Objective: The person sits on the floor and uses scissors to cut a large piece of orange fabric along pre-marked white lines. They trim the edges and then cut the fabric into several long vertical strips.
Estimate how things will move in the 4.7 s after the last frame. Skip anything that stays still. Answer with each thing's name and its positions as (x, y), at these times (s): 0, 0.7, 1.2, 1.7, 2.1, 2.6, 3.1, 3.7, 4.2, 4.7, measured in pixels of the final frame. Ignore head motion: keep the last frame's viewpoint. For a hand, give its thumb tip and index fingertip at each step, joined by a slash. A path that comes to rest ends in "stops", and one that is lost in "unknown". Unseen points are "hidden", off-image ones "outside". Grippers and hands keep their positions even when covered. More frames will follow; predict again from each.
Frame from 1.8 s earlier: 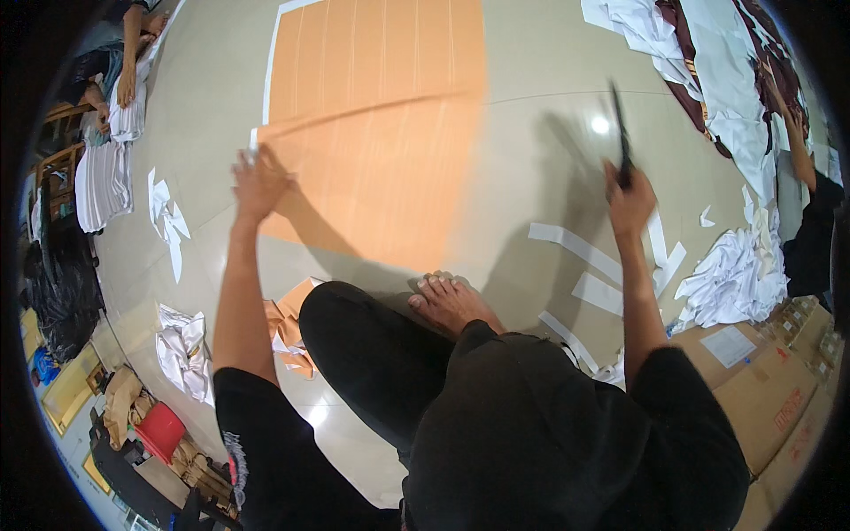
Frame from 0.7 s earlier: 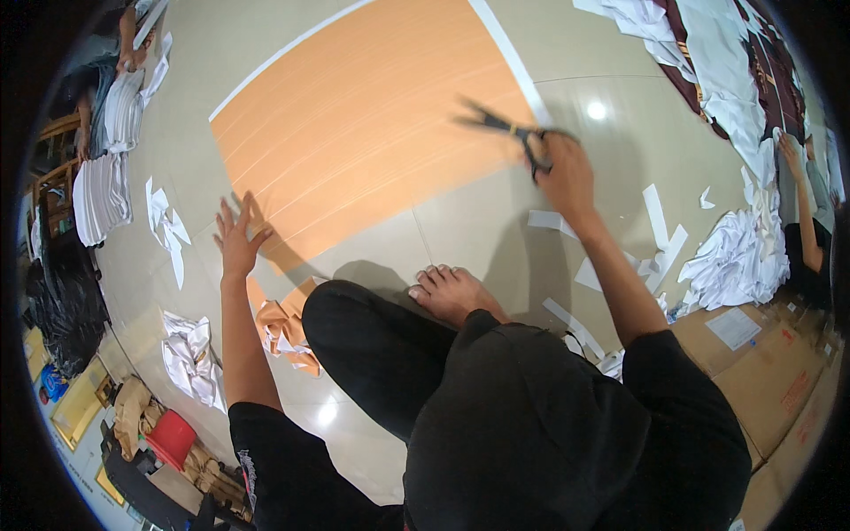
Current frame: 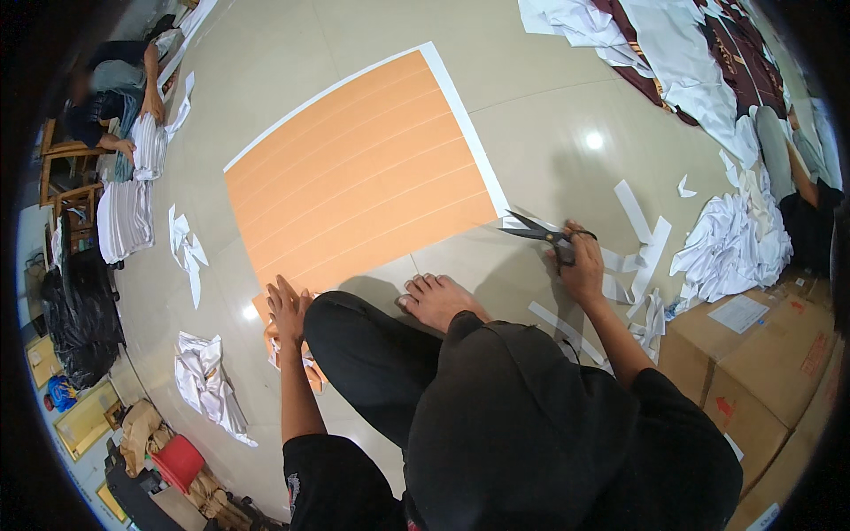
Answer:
black tailor scissors: (550, 236) (596, 273) (479, 182) (497, 175) (518, 177) (534, 214) (521, 259) (514, 251) stops
left hand: (306, 291)/(279, 276) (391, 243)/(387, 230) (478, 237)/(484, 237) (456, 218)/(467, 217) (470, 219)/(483, 222) (478, 217)/(485, 225) (485, 217)/(489, 226) stops
right hand: (554, 252)/(569, 231) (590, 286)/(609, 282) (496, 216)/(501, 206) (491, 206)/(495, 204) (499, 203)/(501, 199) (522, 229)/(527, 249) (520, 289)/(526, 305) (514, 280)/(521, 295) stops

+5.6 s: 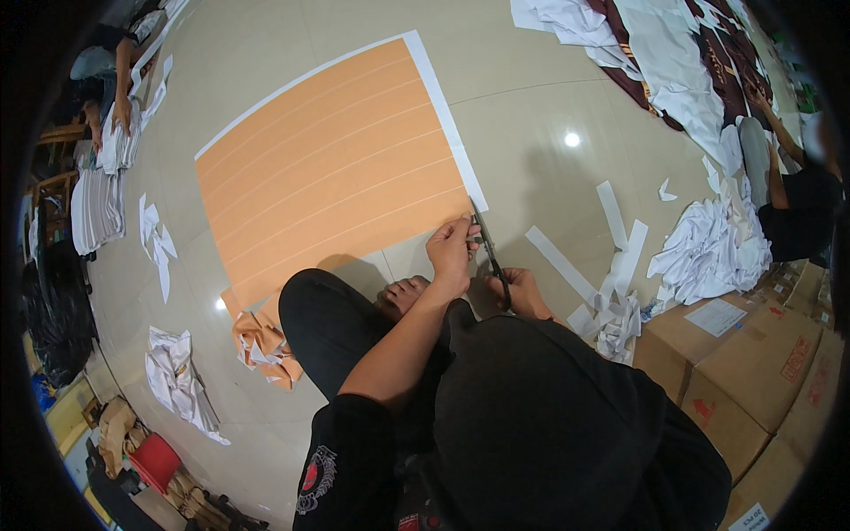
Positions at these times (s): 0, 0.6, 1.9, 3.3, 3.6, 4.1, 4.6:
black tailor scissors: (487, 246) (486, 236) (482, 223) (477, 208) (477, 207) (478, 209) (474, 196)
right hand: (487, 277)/(493, 290) (482, 263)/(487, 275) (480, 250)/(485, 260) (474, 233)/(482, 245) (473, 232)/(482, 244) (473, 235)/(480, 245) (470, 219)/(478, 236)

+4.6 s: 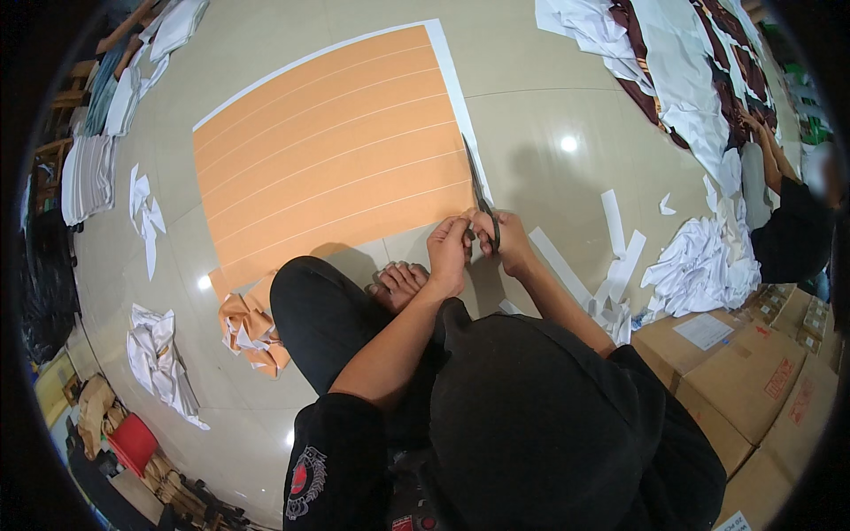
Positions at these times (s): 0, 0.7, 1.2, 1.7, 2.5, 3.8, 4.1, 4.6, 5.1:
black tailor scissors: (479, 191) (478, 188) (478, 188) (476, 179) (473, 172) (469, 159) (470, 159) (467, 154) (465, 145)
right hand: (474, 214)/(481, 232) (469, 206)/(477, 225) (469, 208)/(478, 227) (470, 196)/(477, 216) (464, 189)/(477, 210) (460, 176)/(476, 198) (460, 177)/(475, 198) (459, 172)/(474, 194) (455, 161)/(469, 184)

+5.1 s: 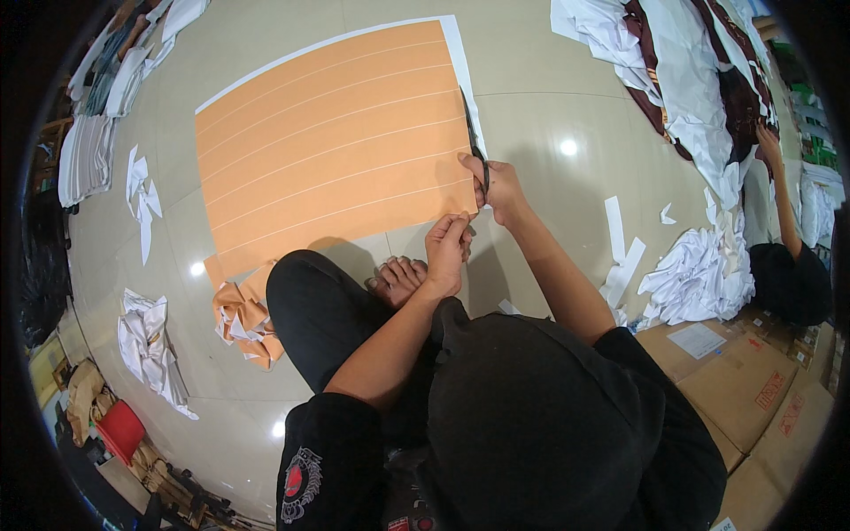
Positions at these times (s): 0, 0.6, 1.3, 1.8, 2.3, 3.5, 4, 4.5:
black tailor scissors: (474, 142) (474, 142) (471, 129) (471, 128) (472, 130) (467, 114) (464, 99) (464, 101)
right hand: (463, 158)/(475, 181) (462, 159)/(473, 177) (460, 144)/(471, 165) (459, 141)/(470, 161) (457, 143)/(472, 161) (454, 129)/(468, 146) (451, 113)/(463, 132) (450, 116)/(465, 132)

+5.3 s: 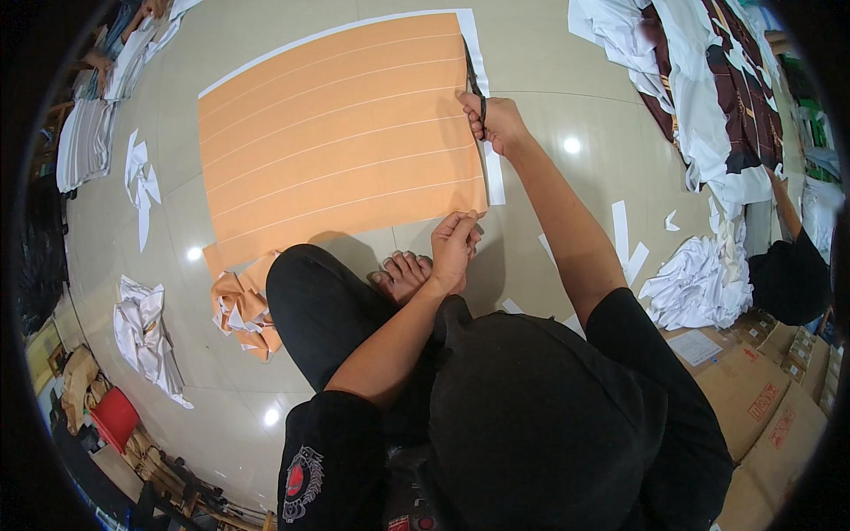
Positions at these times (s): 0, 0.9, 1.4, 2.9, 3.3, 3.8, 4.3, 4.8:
black tailor scissors: (473, 81) (470, 69) (470, 69) (468, 47) stops
white fabric edge strip: (485, 90) (485, 90) (485, 90) (486, 119) (487, 117) (486, 116) (486, 115) (491, 111)
right hand: (457, 94)/(471, 111) (456, 77)/(468, 96) (454, 79)/(467, 95) (452, 57)/(463, 70) (450, 55)/(461, 69) (450, 55)/(460, 67) stops

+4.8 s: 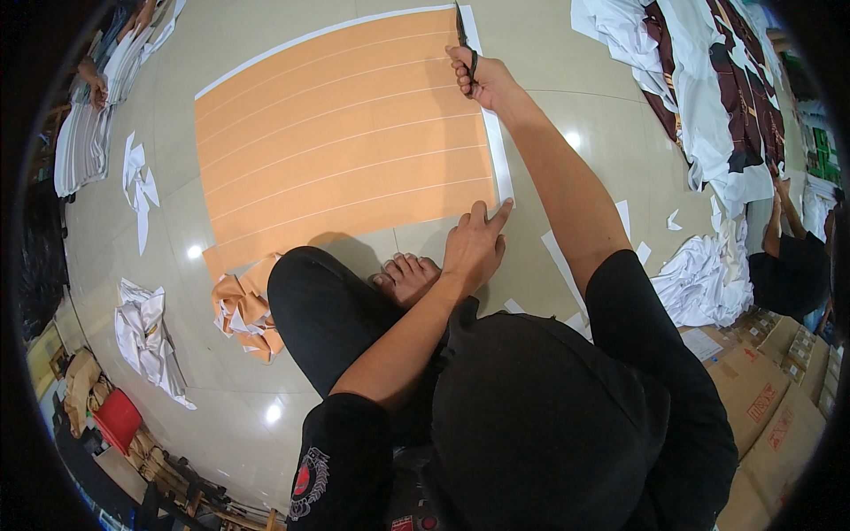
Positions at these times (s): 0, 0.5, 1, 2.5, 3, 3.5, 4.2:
orange striped fabric sheet: (344, 131) (344, 131) (344, 131) (344, 131) (344, 131) (336, 134) (399, 38)
black tailor scissors: (464, 41) (476, 36) (476, 41) (491, 38) (601, 216) (392, 20) outside
white fabric edge strip: (494, 113) (497, 109) (496, 114) (523, 121) (571, 243) stops
right hand: (447, 51)/(455, 62) (460, 47)/(473, 66) (465, 50)/(478, 66) (482, 55)/(502, 68) (588, 230)/(596, 237) (412, 45)/(422, 29) (469, 15)/(493, 11)

